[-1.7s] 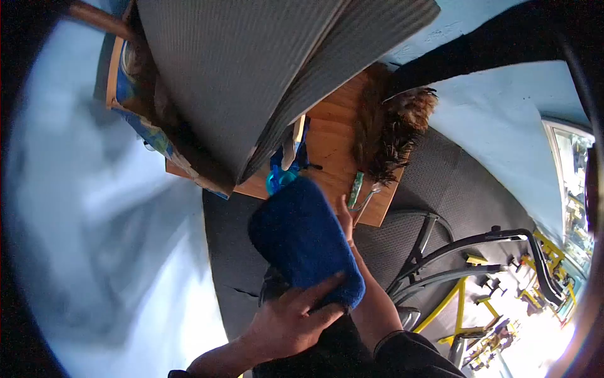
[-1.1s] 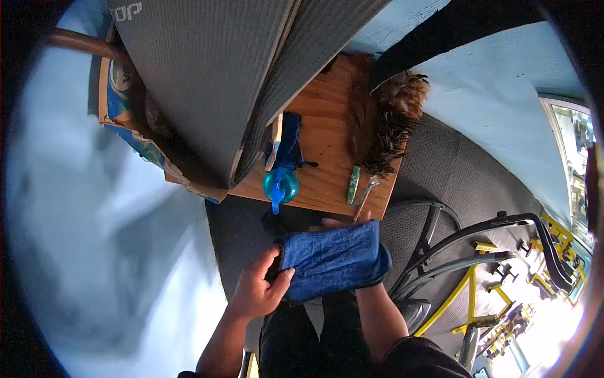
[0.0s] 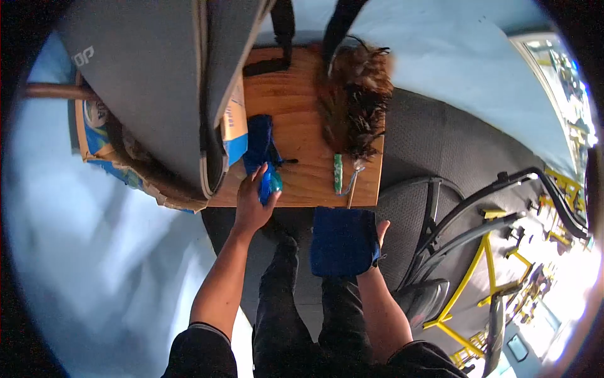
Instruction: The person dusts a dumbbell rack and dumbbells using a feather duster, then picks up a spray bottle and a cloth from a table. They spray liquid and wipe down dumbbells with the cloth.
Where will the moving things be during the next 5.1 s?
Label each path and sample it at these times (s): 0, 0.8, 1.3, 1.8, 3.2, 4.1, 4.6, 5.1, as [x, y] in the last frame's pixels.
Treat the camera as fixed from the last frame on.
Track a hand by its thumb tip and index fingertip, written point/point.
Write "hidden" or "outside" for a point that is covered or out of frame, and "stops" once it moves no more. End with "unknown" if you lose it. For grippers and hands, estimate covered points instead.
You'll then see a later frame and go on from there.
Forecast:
blue cloth with dark backing: [344, 242] [318, 216] [311, 127] [311, 127] [311, 127] hidden hidden hidden
blue cloth with black loop: [261, 142] [261, 142] [261, 142] [272, 179] hidden outside outside outside
blue spray bottle: [269, 184] [260, 245] [259, 213] [250, 254] outside outside outside outside
left hand: [278, 196]/[260, 165] [272, 271]/[268, 232] [258, 230]/[245, 204] [246, 278]/[226, 247] outside outside outside outside
right hand: [385, 222]/[349, 212] [347, 205]/[326, 191] [274, 150]/[289, 133] [291, 185]/[285, 171] outside outside outside outside

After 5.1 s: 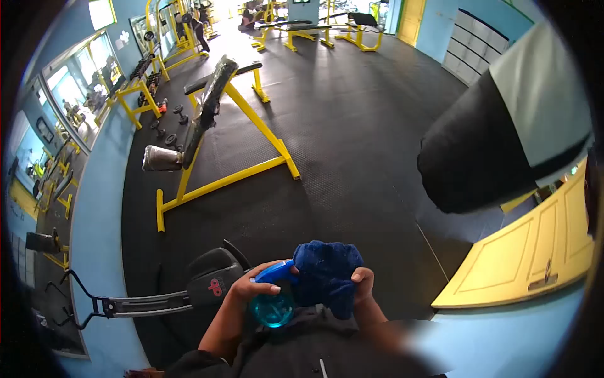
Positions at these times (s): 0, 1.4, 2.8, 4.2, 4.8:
blue cloth with black loop: [327, 276] [334, 111] [385, 86] [324, 47] [325, 75]
blue spray bottle: [272, 301] [318, 146] [352, 77] [332, 61] [343, 77]
left hand: [275, 294]/[292, 272] [320, 149]/[328, 137] [356, 78]/[357, 77] [331, 55]/[322, 56] [336, 73]/[328, 80]
right hand: [347, 276]/[324, 256] [336, 109]/[331, 109] [379, 89]/[382, 85] [324, 51]/[319, 52] [308, 79]/[309, 89]

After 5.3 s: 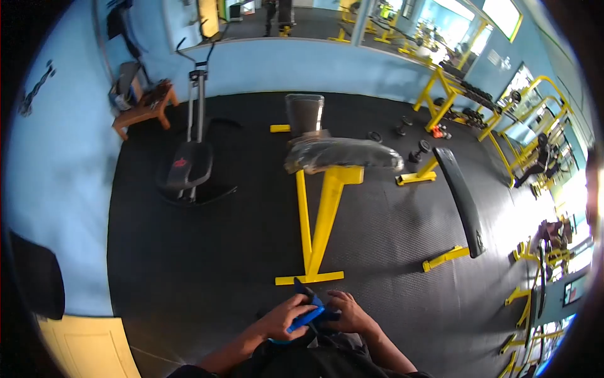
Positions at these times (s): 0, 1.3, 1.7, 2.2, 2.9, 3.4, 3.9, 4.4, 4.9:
blue cloth with black loop: [316, 307] [442, 158] [428, 123] [415, 109] [438, 143] [433, 148] [430, 150] [435, 132] [446, 139]
blue spray bottle: [296, 328] [416, 131] [405, 105] [394, 86] [428, 108] [421, 131] [419, 139] [426, 122] [443, 129]
black plate dumbbell: [419, 151] [419, 151] [419, 151] [419, 151] [419, 151] [419, 151] [421, 152] [426, 136] [440, 141]
left hand: [310, 331]/[315, 307] [427, 134]/[417, 127] [410, 109]/[403, 102] [398, 89]/[395, 86] [430, 110]/[429, 111] [426, 134]/[426, 138] [424, 140]/[424, 144] [429, 124]/[429, 128] [444, 130]/[444, 134]
right hand: [327, 321]/[326, 296] [445, 154]/[440, 156] [428, 116]/[425, 121] [414, 104]/[416, 112] [438, 141]/[438, 144] [433, 145]/[432, 149] [427, 147]/[426, 150] [433, 128]/[431, 132] [445, 135]/[444, 139]

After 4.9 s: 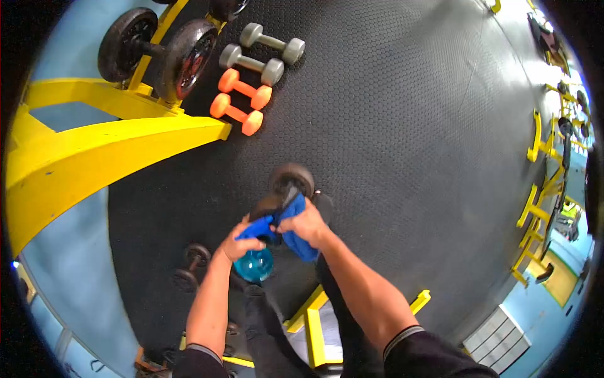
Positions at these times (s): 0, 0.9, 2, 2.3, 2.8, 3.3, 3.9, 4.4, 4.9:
blue cloth with black loop: [296, 225] [358, 152] [349, 95] [326, 151] [294, 152] [309, 120] [369, 107] [276, 131] [351, 154]
blue spray bottle: [254, 257] [278, 228] [372, 217] [330, 237] [280, 219] [295, 231] [293, 224] stops
black plate dumbbell: [282, 200] [307, 138] [307, 138] [307, 138] [307, 138] [307, 138] [307, 138] [314, 141] [322, 146]
left hand: [260, 249]/[270, 230] [291, 213]/[289, 183] [367, 206]/[343, 194] [327, 229]/[306, 223] [283, 213]/[258, 217] [297, 237]/[266, 238] [331, 173]/[289, 166] [322, 163]/[288, 158] [289, 179]/[282, 178]
right hand: [280, 226]/[289, 206] [347, 160]/[350, 159] [346, 124]/[349, 107] [342, 161]/[311, 149] [310, 169]/[284, 158] [322, 135]/[305, 117] [364, 113]/[362, 122] [284, 137]/[287, 126] [363, 183]/[354, 179]

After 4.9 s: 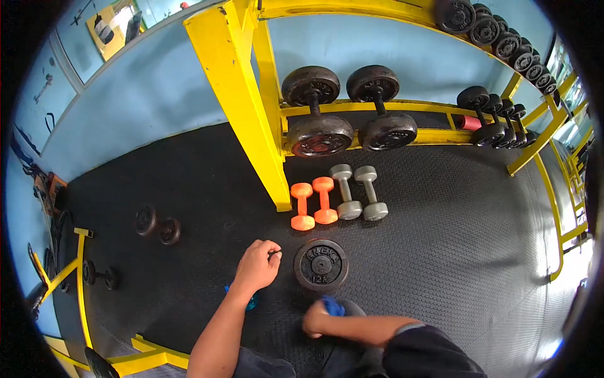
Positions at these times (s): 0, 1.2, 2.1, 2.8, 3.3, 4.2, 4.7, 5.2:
blue cloth with black loop: [331, 306] [310, 300] [356, 272] [329, 291] [340, 265] [333, 280] [298, 286] [299, 286]
black plate dumbbell: [321, 265] [312, 289] [311, 287] [307, 281] [300, 287] [299, 288] [304, 294] [314, 290]
left hand: [281, 255]/[278, 250] [292, 296]/[288, 290] [294, 296]/[291, 291] [295, 279]/[292, 277] [293, 291]/[289, 288] [285, 289]/[282, 287] [281, 297]/[279, 295] [271, 299]/[279, 295]
right hand: [316, 331]/[313, 323] [283, 299]/[291, 299] [341, 287]/[340, 274] [311, 304]/[313, 293] [337, 289]/[330, 273] [335, 289]/[334, 282] [307, 279]/[301, 281] [318, 289]/[314, 277]

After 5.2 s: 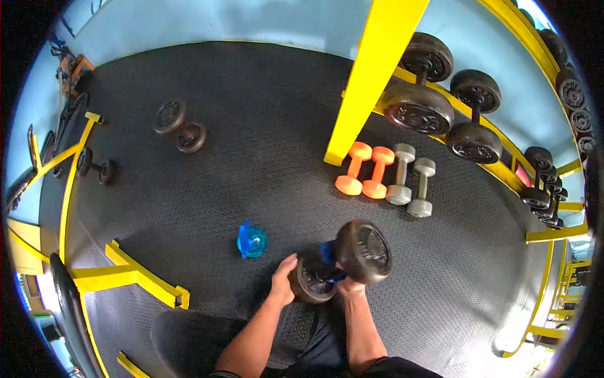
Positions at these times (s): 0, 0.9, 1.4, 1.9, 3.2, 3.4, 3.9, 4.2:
blue cloth with black loop: [329, 257] [366, 283] [369, 281] [347, 292] [352, 283] [335, 306] [314, 338] [290, 357]
black plate dumbbell: [340, 266] [330, 293] [315, 308] [315, 308] [315, 308] [315, 308] [315, 308] [311, 328]
left hand: [291, 260]/[298, 255] [327, 290]/[316, 254] [336, 326]/[325, 270] [321, 329]/[313, 272] [323, 320]/[326, 275] [323, 328]/[324, 282] [316, 338]/[316, 284] [302, 357]/[309, 295]
right hand: [349, 269]/[347, 253] [358, 285]/[359, 280] [310, 274]/[319, 251] [339, 312]/[340, 293] [347, 302]/[355, 284] [315, 326]/[328, 315] [306, 337]/[313, 326] [328, 341]/[306, 316]

